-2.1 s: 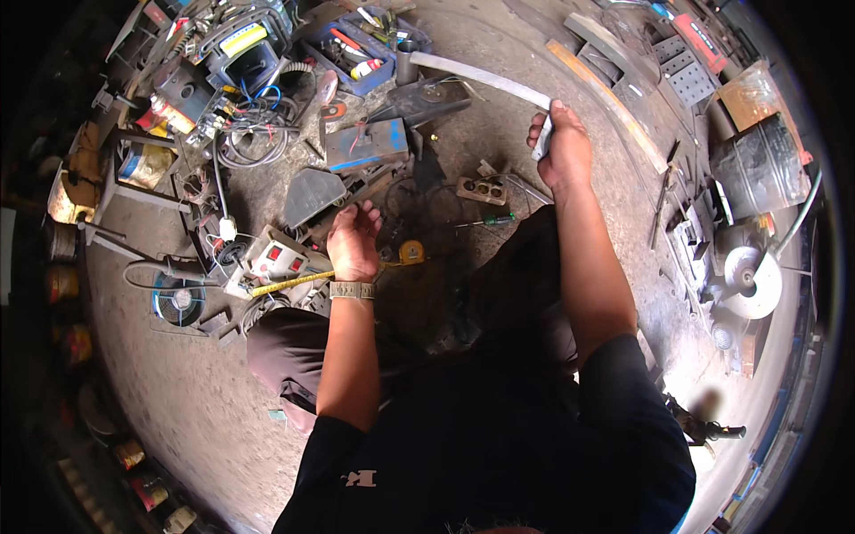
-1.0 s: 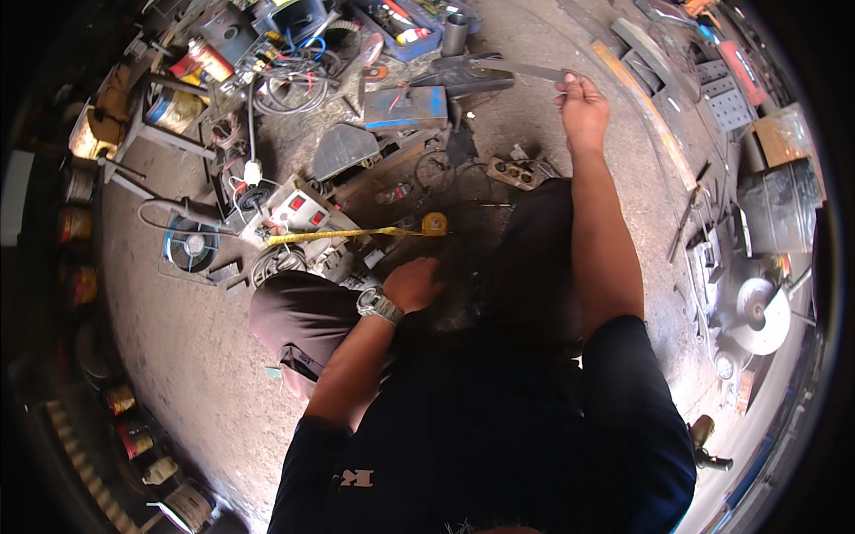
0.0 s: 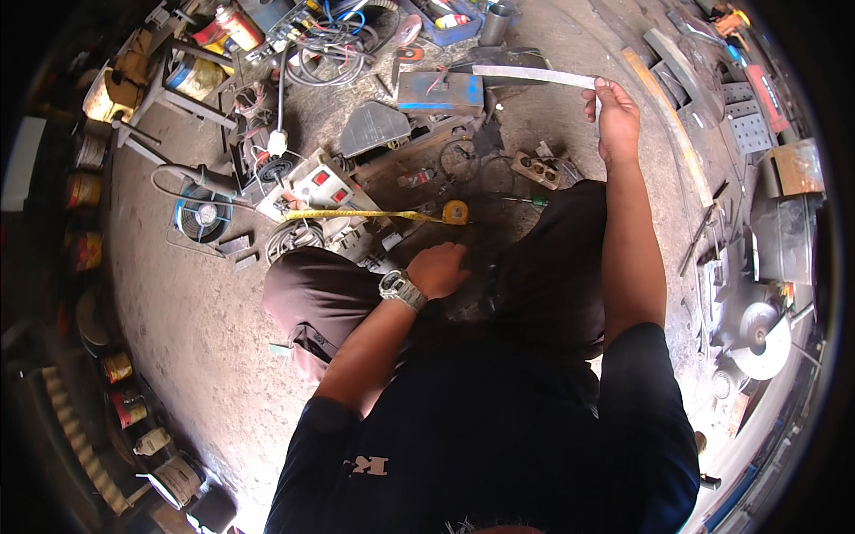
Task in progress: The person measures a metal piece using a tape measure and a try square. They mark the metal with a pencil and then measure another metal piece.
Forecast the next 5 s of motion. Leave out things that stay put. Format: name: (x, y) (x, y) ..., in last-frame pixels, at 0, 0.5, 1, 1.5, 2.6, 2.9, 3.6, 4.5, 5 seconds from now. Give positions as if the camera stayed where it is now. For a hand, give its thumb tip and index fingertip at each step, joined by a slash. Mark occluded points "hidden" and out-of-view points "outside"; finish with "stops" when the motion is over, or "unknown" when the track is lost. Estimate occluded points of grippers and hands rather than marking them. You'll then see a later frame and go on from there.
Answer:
steel try square: (550, 76) (550, 76) (549, 87) (468, 250) (468, 258) (469, 261) (456, 244) stops
yellow tape measure: (454, 212) (454, 212) (454, 212) (454, 212) (453, 210) (454, 213) (454, 213) (456, 203) (464, 184)
left hand: (466, 275)/(461, 252) (467, 275)/(463, 251) (467, 276)/(464, 252) (365, 203)/(363, 216) (344, 206)/(344, 209) (351, 192)/(352, 192) (382, 174)/(387, 180) (451, 182)/(448, 177) (453, 182)/(452, 178)
right hand: (596, 79)/(586, 82) (593, 79)/(584, 81) (596, 90)/(588, 94) (476, 216)/(481, 222) (479, 249)/(484, 248) (476, 249)/(486, 249) (489, 192)/(481, 188) (474, 196)/(473, 192) (469, 201)/(468, 190)

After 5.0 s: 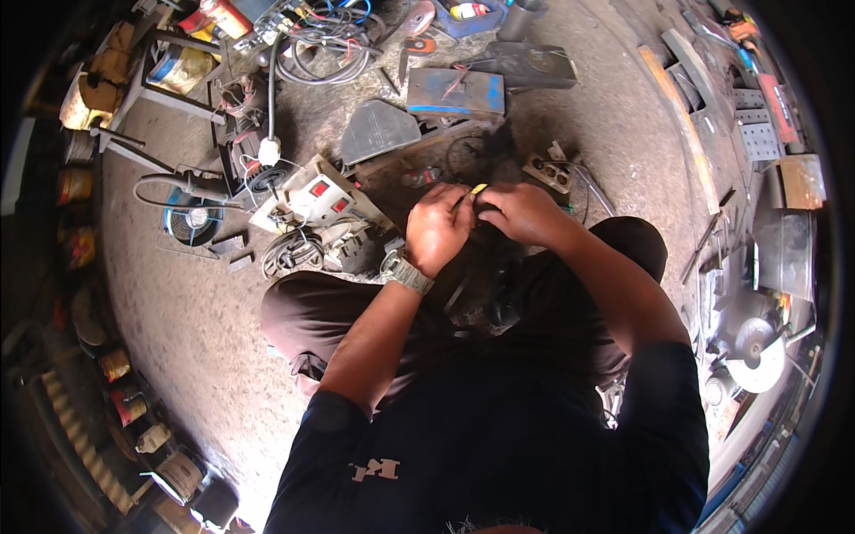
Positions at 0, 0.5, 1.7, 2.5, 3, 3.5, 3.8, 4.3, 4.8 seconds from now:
yellow tape measure: (477, 194) (474, 196) (480, 221) (487, 229) (503, 228) (497, 227) (496, 225) (494, 225) (489, 220)
left hand: (468, 197)/(466, 192) (471, 198)/(468, 194) (457, 174)/(452, 171) (456, 165)/(446, 176) (458, 155)/(452, 167) (440, 143)/(447, 148) (441, 142)/(445, 143) (443, 134)/(451, 134) (457, 109)/(467, 115)
right hand: (483, 217)/(482, 203) (480, 219)/(476, 200) (457, 178)/(455, 174) (449, 183)/(452, 180) (461, 176)/(465, 179) (474, 172)/(477, 181) (484, 178)/(479, 155) (496, 165)/(489, 141) (510, 131)/(496, 118)

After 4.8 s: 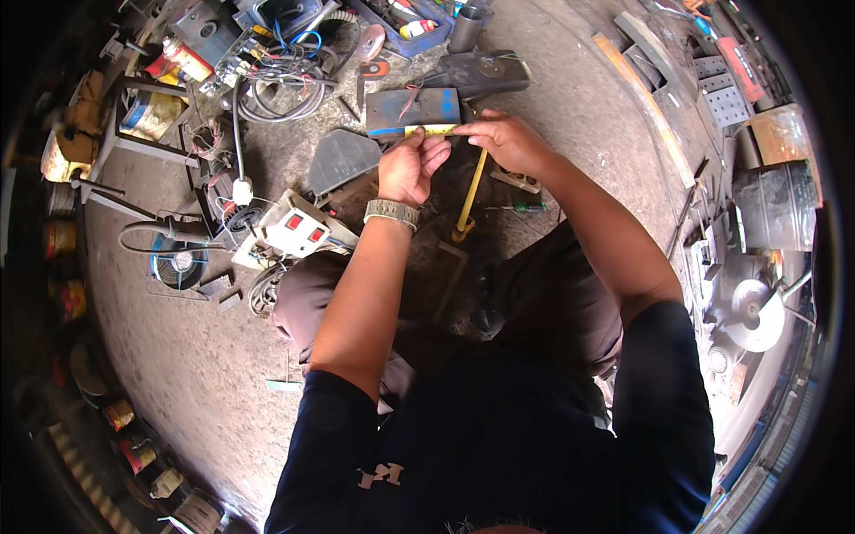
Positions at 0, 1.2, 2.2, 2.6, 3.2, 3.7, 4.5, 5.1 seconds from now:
yellow tape measure: (462, 231) (460, 222) (462, 215) (465, 211) stops
left hand: (417, 128)/(428, 132) (401, 124)/(406, 125) (391, 125)/(392, 120) (381, 122)/(381, 118) stops
right hand: (470, 141)/(455, 132) (468, 124)/(454, 115) (472, 125)/(468, 112) (468, 110)/(465, 95) (457, 107)/(452, 93) stops

